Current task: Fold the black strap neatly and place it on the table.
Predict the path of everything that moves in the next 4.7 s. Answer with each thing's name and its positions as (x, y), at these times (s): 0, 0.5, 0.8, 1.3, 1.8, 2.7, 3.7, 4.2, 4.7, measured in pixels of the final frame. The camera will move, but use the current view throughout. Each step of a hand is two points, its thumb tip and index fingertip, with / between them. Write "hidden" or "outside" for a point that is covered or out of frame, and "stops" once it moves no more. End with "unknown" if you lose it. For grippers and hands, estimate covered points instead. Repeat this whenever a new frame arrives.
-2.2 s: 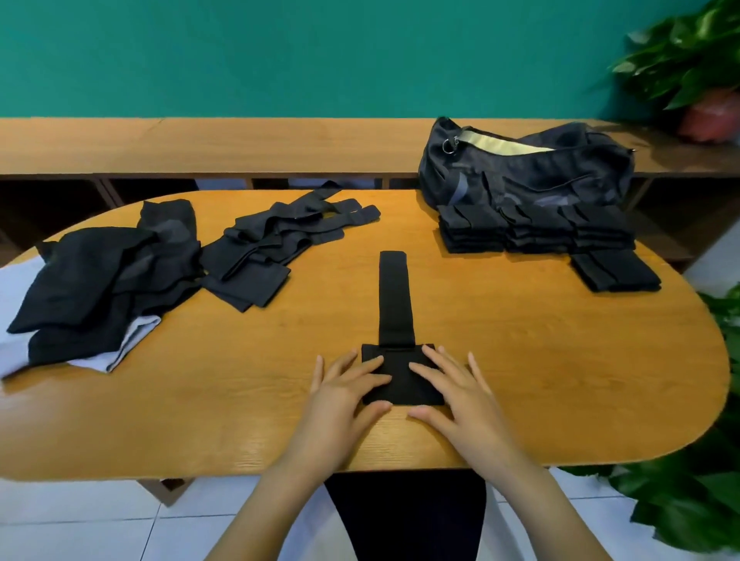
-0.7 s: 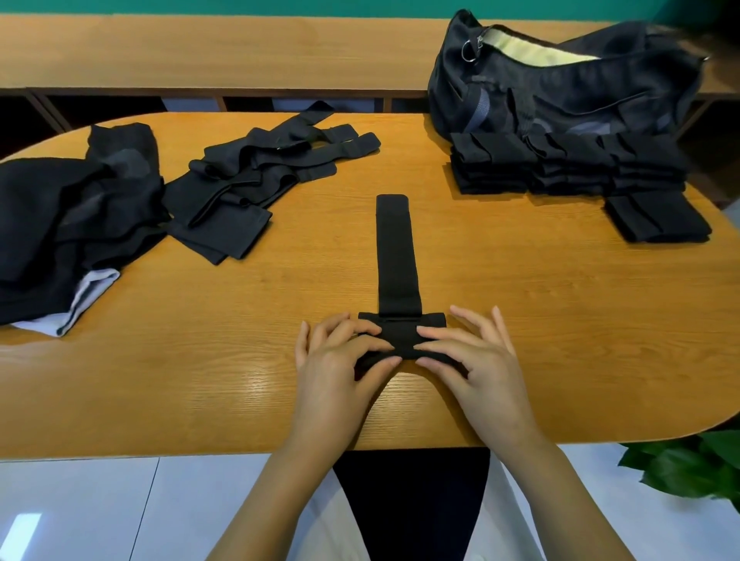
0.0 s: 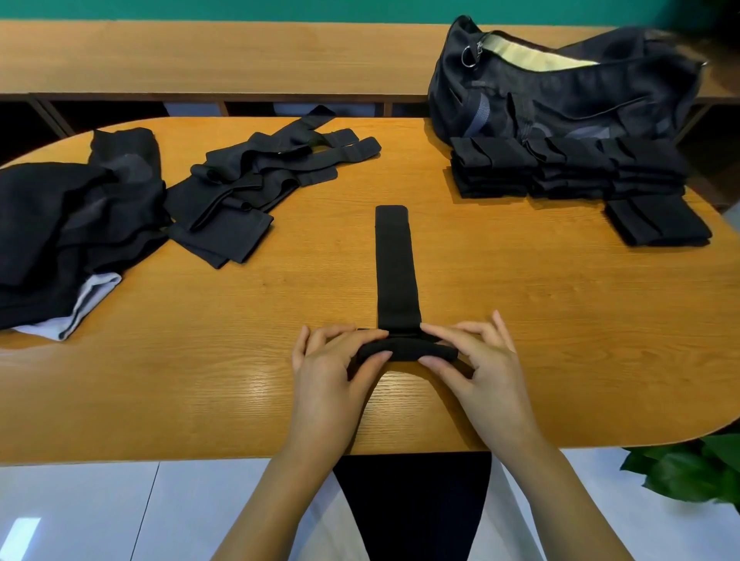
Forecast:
black wrist strap: (402, 342) (409, 339) (408, 323) (401, 316) (402, 316) (399, 333) (401, 337) (401, 319) (403, 307)
left hand: (389, 348)/(391, 325) (388, 357)/(380, 313) (392, 341)/(379, 317) (383, 339)/(373, 309) (393, 346)/(389, 338) (402, 353)/(398, 344) (391, 343)/(390, 333) (389, 322)/(362, 281) (381, 306)/(349, 257)
right hand: (425, 356)/(423, 315) (431, 350)/(436, 302) (436, 342)/(449, 297) (425, 343)/(435, 302) (410, 360)/(408, 332) (418, 351)/(407, 341) (415, 347)/(412, 325) (420, 334)/(445, 272) (415, 308)/(454, 249)

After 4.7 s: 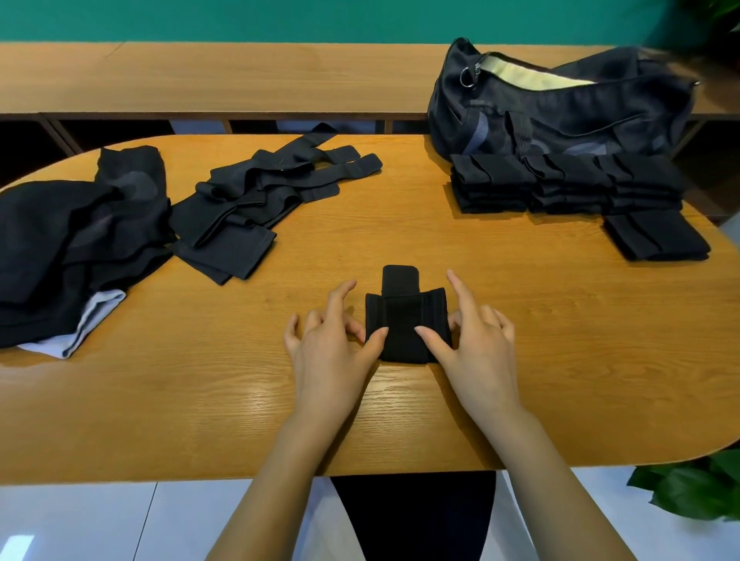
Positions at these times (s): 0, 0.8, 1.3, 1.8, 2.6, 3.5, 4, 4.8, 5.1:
black wrist strap: (405, 324) (405, 343) (405, 346) (407, 347) (408, 353) (408, 339) (394, 311) (464, 273) (564, 220)
left hand: (384, 323)/(351, 274) (408, 383)/(403, 357) (411, 375)/(403, 356) (410, 372)/(405, 350) (404, 362)/(397, 351) (395, 346)/(393, 337) (388, 329)/(369, 288) (458, 288)/(459, 271) (470, 258)/(457, 227)
right hand: (417, 324)/(455, 266) (409, 382)/(402, 345) (420, 360)/(407, 355) (422, 362)/(410, 350) (417, 359)/(413, 351) (426, 350)/(425, 323) (412, 305)/(436, 268) (480, 317)/(467, 306) (564, 263)/(572, 255)

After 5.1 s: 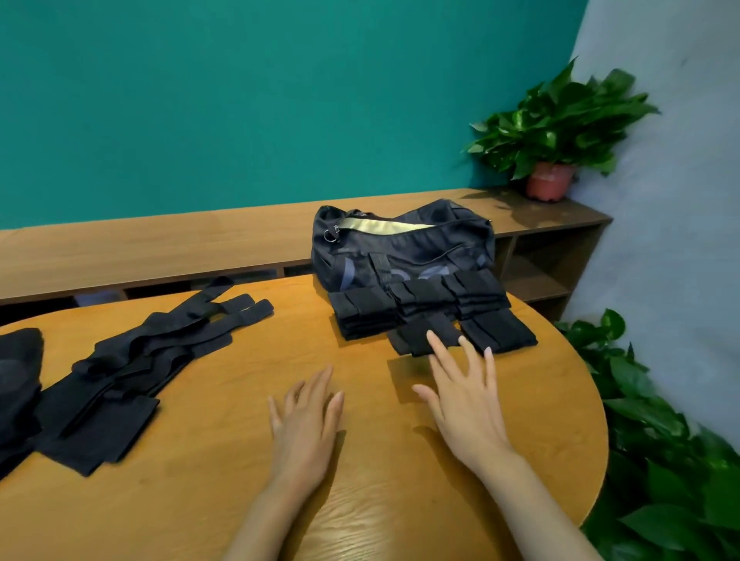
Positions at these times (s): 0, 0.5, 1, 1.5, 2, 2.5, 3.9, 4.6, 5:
black wrist strap: (422, 334) (489, 321) (495, 325) stops
black wrist strap: (112, 425) (112, 425) (112, 425) (112, 425) (199, 421) (229, 428) (379, 435) (329, 473) (315, 471)
black wrist strap: (72, 458) (72, 458) (72, 458) (72, 458) (199, 457) (213, 470) (137, 467) stops
black wrist strap: (69, 403) (69, 403) (69, 403) (69, 403) (69, 403) (69, 403) (72, 418) stops
left hand: (337, 392)/(329, 362) (334, 392)/(328, 372) (315, 400)/(318, 382) (164, 422)/(150, 397) (156, 428)/(159, 397) (169, 437)/(171, 405) (201, 383)/(185, 363) (266, 385)/(278, 378) (256, 379)/(237, 356)
right hand: (413, 380)/(430, 366) (495, 342)/(499, 339) (411, 366)/(408, 343) (206, 420)/(215, 399) (209, 418)/(202, 386) (261, 417)/(252, 394) (321, 430)/(337, 387) (250, 480)/(271, 439) (245, 482)/(277, 422)

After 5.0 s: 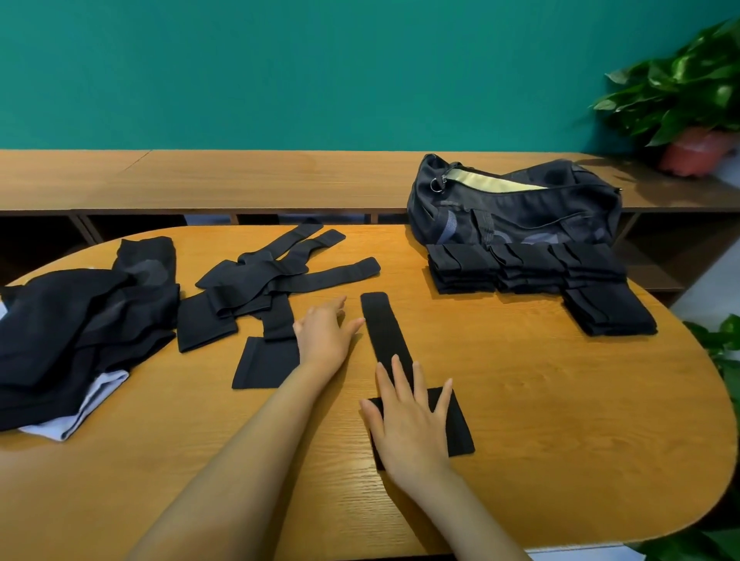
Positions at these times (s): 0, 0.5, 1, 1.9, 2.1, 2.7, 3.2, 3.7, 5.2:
black wrist strap: (410, 405) (404, 410) (391, 424) (394, 445) (396, 443) (398, 428) (393, 417) (388, 415) (389, 437)
left hand: (359, 313)/(341, 289) (401, 447)/(396, 405) (381, 457)/(382, 444) (378, 466)/(379, 449) (377, 468)/(372, 446) (368, 436)/(359, 437) (367, 436)/(356, 441) (369, 428)/(356, 400) (387, 453)/(380, 435)
right hand: (363, 396)/(379, 354) (421, 460)/(407, 415) (404, 467)/(400, 442) (418, 448)/(412, 437) (419, 443)/(419, 432) (412, 455)/(425, 432) (425, 425)/(429, 417) (413, 420)/(427, 391) (400, 445)/(396, 438)

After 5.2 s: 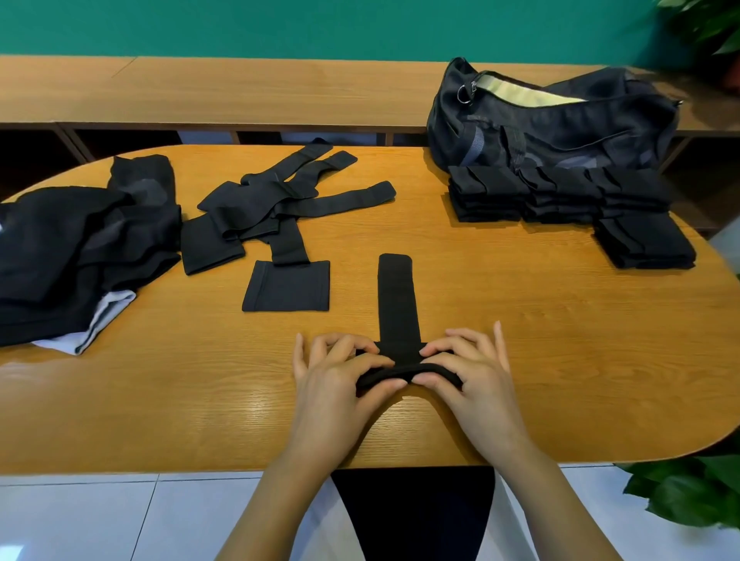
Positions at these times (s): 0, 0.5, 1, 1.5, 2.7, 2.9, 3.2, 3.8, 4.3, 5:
black wrist strap: (404, 361) (404, 366) (405, 362) (405, 331) (403, 356) (403, 359) (403, 359) (405, 372) (406, 369) (395, 330)
left hand: (403, 373)/(395, 358) (399, 371)/(398, 364) (401, 366)/(390, 357) (378, 345)/(361, 319) (407, 391)/(398, 373) (405, 388)/(398, 374) (405, 382)/(398, 375) (405, 381)/(393, 376) (402, 380)/(393, 369) (380, 341)/(334, 286)
right hand: (416, 367)/(411, 361) (412, 377)/(408, 349) (420, 359)/(415, 346) (428, 347)/(442, 317) (419, 381)/(411, 375) (418, 378)/(409, 374) (420, 381)/(411, 365) (414, 386)/(411, 358) (415, 376)/(415, 355) (408, 333)/(450, 270)

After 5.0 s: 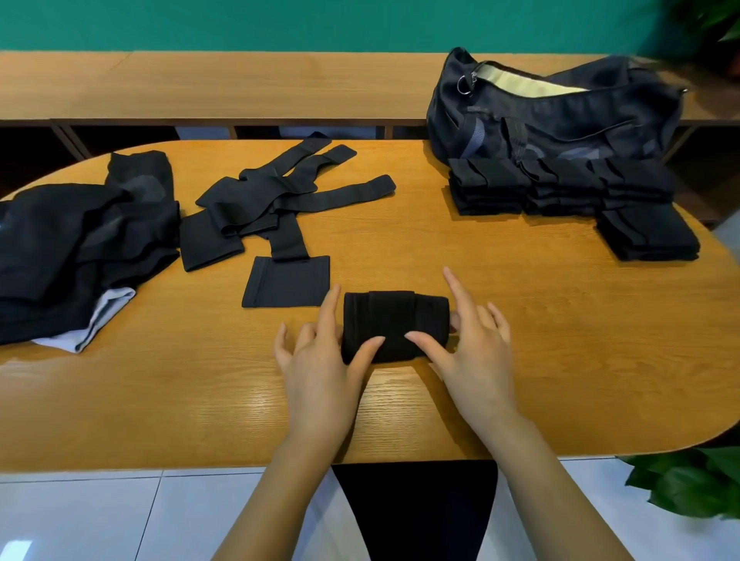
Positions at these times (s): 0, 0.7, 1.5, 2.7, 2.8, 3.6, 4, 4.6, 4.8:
black wrist strap: (395, 325) (398, 308) (571, 233) stops
black wrist strap: (288, 278) (288, 278) (288, 278) (333, 283) (333, 284) (410, 333) (413, 329) (405, 305) (405, 305)
black wrist strap: (217, 236) (217, 236) (217, 236) (217, 236) (217, 236) (227, 241) (243, 239) (304, 222) (303, 212)
left hand: (380, 336)/(334, 281) (390, 331)/(384, 316) (428, 290)/(413, 266) (285, 254)/(297, 250) (280, 231)/(285, 217) (285, 208)/(284, 179) (307, 213)/(306, 186) (297, 207)/(304, 203) (310, 201)/(302, 202)
right hand: (409, 327)/(451, 264) (411, 345)/(404, 341) (543, 267)/(558, 243) (337, 280)/(342, 280) (330, 265)/(334, 256) (381, 300)/(377, 273) (379, 290)/(377, 269) (362, 215)/(350, 195) (344, 168)/(344, 173)

